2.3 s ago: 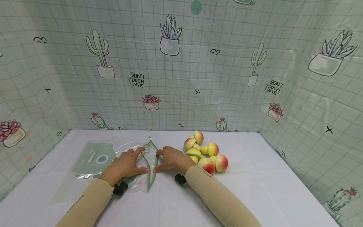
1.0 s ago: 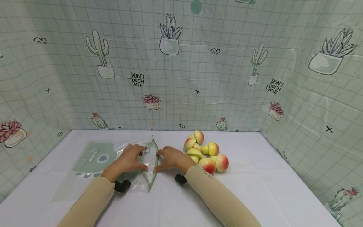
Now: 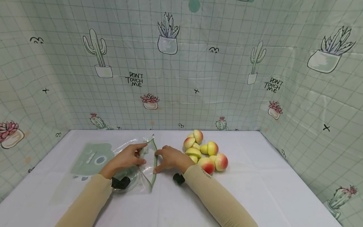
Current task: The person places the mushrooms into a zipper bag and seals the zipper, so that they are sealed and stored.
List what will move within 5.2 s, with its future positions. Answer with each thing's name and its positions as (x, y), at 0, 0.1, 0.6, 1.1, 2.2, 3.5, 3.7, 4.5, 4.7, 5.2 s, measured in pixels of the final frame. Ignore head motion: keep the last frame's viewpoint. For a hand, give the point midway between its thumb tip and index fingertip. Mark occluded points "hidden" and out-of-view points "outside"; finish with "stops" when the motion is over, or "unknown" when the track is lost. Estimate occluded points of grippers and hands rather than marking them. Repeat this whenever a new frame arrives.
right hand: (157, 162) (157, 162) (156, 162) (157, 162) (155, 160) (174, 145) (179, 146) (189, 153) stops

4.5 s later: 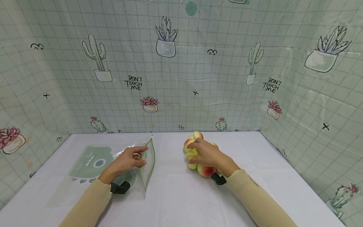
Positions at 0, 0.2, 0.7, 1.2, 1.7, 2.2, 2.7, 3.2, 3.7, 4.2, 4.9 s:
yellow toy mushroom: (193, 158) (192, 159) (192, 159) (189, 160) (187, 161) (183, 162) (181, 162) (178, 162) (177, 161) (174, 159) (164, 156)
right hand: (189, 154) (190, 156) (190, 157) (188, 158) (186, 158) (183, 159) (182, 160) (179, 160) (178, 159) (176, 157) (167, 154)

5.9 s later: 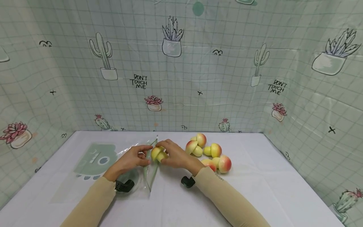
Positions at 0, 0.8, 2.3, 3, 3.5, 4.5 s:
yellow toy mushroom: (159, 154) (157, 153) (155, 153) stops

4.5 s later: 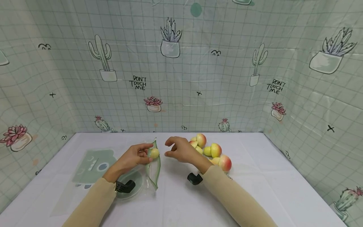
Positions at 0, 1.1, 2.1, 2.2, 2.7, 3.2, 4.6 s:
red-capped toy mushroom: (208, 167) (208, 167) (207, 168) (208, 168) (208, 168) (204, 168) (194, 167)
right hand: (167, 150) (194, 154) (205, 164) (205, 164) (206, 166) (201, 166) (193, 165)

